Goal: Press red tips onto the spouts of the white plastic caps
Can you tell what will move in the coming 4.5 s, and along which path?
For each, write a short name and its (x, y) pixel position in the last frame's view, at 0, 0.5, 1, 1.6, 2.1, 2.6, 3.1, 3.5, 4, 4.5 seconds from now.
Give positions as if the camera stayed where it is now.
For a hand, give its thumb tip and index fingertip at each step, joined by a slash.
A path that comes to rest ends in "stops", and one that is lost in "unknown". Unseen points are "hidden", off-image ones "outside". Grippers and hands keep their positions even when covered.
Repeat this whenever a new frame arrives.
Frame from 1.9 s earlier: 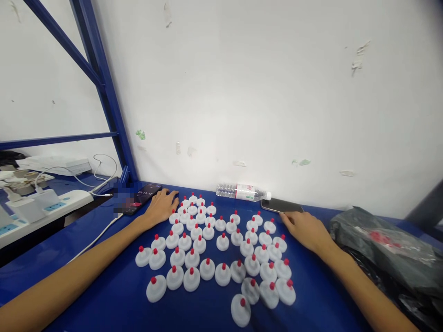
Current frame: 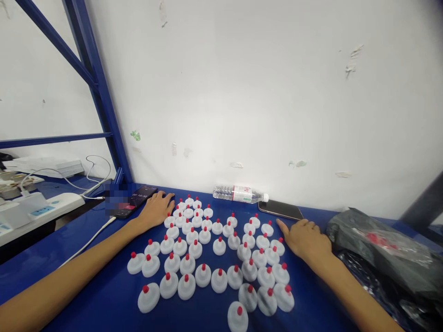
right hand: (282, 222)/(308, 223) (282, 222)/(308, 223) (283, 222)/(306, 227) (280, 224)/(290, 221) (274, 220)/(279, 216) stops

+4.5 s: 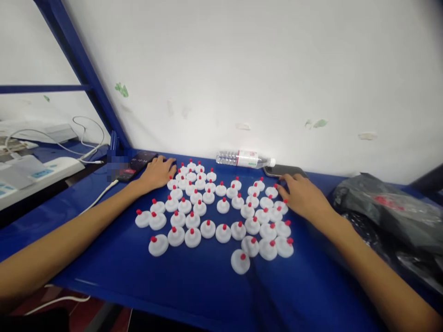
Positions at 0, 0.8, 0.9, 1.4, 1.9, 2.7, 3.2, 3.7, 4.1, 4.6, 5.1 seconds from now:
left hand: (174, 167)/(174, 161) (175, 168)/(174, 161) (176, 169)/(173, 161) (175, 158)/(178, 159) (196, 171)/(199, 172) (192, 167)/(200, 172) (196, 169)/(200, 170) (198, 176)/(207, 173) (203, 176)/(204, 180) (204, 195)/(214, 181) (205, 178)/(210, 182)
right hand: (278, 186)/(281, 182) (278, 186)/(279, 182) (278, 186)/(279, 182) (277, 178)/(274, 183) (245, 194)/(243, 193) (248, 197)/(242, 180) (246, 193)/(243, 190) (234, 225)/(227, 198) (241, 196)/(237, 194) (229, 214)/(226, 202) (241, 195)/(236, 193)

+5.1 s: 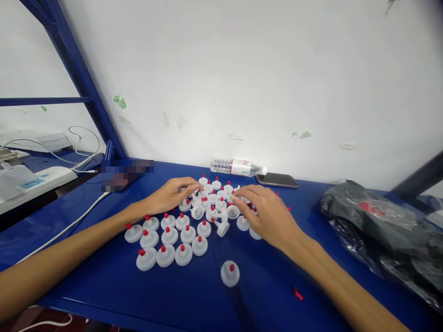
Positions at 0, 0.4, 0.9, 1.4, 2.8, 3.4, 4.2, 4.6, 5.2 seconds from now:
pile of white plastic caps with red tips: (210, 217) (209, 219) (214, 215) (212, 216) (213, 213) (212, 214) (210, 212) (214, 208) (216, 208)
left hand: (199, 187)/(205, 190) (195, 221)/(213, 197) (208, 229)/(221, 203) (209, 228)/(221, 205) (205, 203)/(208, 201) (206, 207)/(209, 207) (163, 214)/(177, 192) (181, 226)/(188, 214) (195, 190)/(186, 205)
right hand: (233, 203)/(229, 200) (194, 281)/(182, 241) (214, 224)/(210, 211) (215, 226)/(211, 212) (233, 201)/(232, 191) (225, 215)/(219, 197) (259, 226)/(253, 191) (247, 222)/(246, 199) (249, 194)/(243, 193)

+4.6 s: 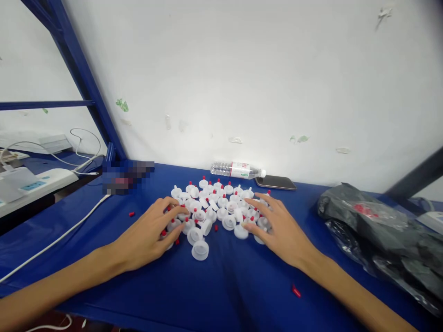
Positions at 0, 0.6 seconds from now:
left hand: (184, 227)/(190, 216) (197, 192)/(189, 207)
right hand: (247, 223)/(247, 202) (250, 196)/(244, 195)

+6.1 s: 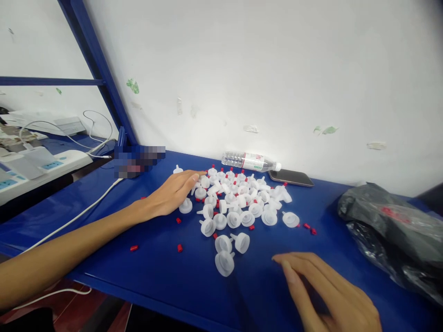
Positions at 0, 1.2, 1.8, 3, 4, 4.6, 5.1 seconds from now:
white plastic spout cap: (213, 172) (213, 172) (213, 172) (213, 172) hidden (204, 167) (213, 160)
left hand: (198, 173)/(207, 172) (197, 171)/(200, 171) (196, 169)/(200, 172) (192, 163)/(197, 171) stops

